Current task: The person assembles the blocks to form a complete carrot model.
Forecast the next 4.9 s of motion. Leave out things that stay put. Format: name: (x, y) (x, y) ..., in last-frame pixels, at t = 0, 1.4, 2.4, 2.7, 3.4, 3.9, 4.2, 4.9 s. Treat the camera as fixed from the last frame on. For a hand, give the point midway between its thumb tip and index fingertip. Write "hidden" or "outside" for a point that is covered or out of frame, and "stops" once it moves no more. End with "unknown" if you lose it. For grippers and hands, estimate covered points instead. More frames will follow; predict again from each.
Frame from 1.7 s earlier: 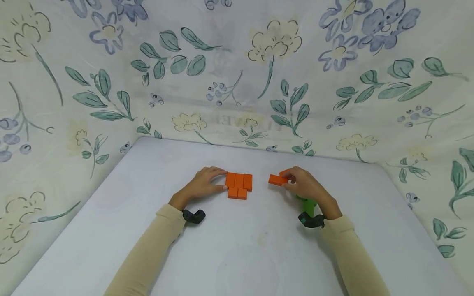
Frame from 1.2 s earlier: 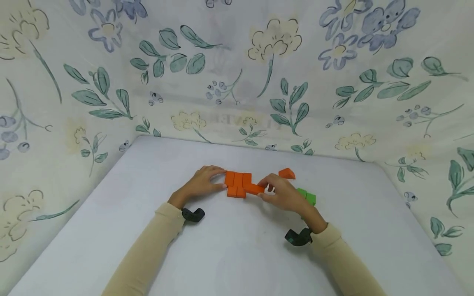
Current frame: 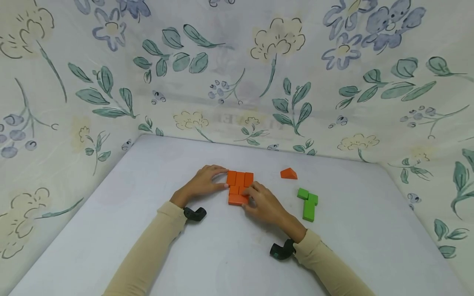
orange triangular block: (289, 173) hidden (288, 179) (289, 179) (265, 186) (247, 198) (240, 204) (237, 206)
right hand: (238, 201) (265, 174) (285, 181) (288, 180) (266, 188) (247, 200) (241, 204) (238, 206)

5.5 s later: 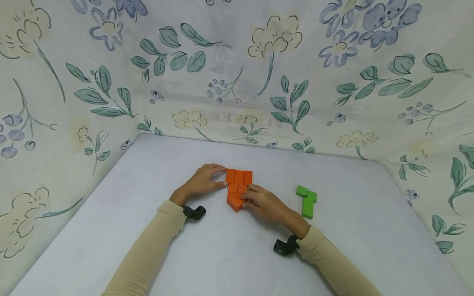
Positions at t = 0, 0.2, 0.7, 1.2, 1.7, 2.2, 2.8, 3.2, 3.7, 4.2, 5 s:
green rectangular block: (307, 208) (307, 208) (307, 208) (308, 211) (306, 209) (305, 208) (298, 197) (284, 178) (257, 163) (244, 163) (239, 168)
right hand: (237, 204) (237, 204) (248, 198) (302, 205) (302, 213) (304, 213) (300, 201) (286, 182) (258, 166) (243, 163) (238, 167)

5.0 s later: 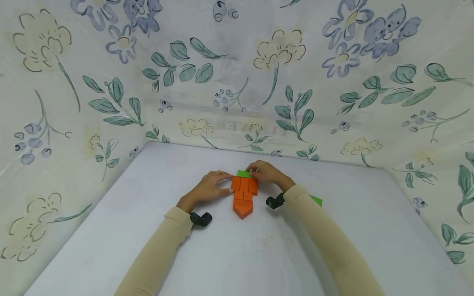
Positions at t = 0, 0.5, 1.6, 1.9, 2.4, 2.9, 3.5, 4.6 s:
small green cube: (318, 201) (318, 201) (318, 201) (318, 201) (320, 201) (322, 197) (310, 178) (268, 163)
right hand: (243, 173) (243, 174) (292, 183) (313, 196) (316, 203) (317, 198) (307, 180) (265, 164)

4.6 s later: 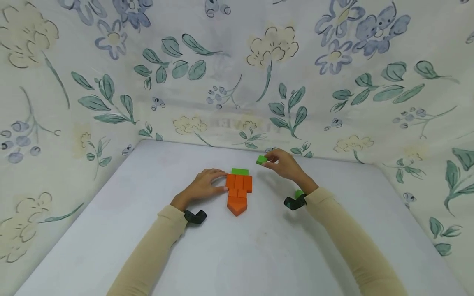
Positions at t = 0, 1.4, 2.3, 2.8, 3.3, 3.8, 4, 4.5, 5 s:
small green cube: (261, 160) (251, 168) stops
right hand: (259, 161) (248, 170) (250, 169) (281, 173) (298, 195) (299, 195) (300, 195) (299, 196) (294, 193)

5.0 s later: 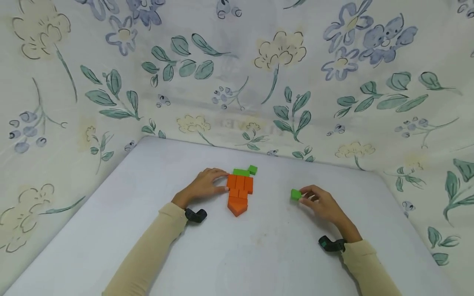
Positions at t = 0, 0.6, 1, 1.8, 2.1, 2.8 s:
small green cube: (295, 195) (281, 168) (265, 157) (240, 159) (237, 162) (233, 166)
right hand: (295, 196) (279, 170) (263, 158) (238, 159) (234, 161) (230, 164)

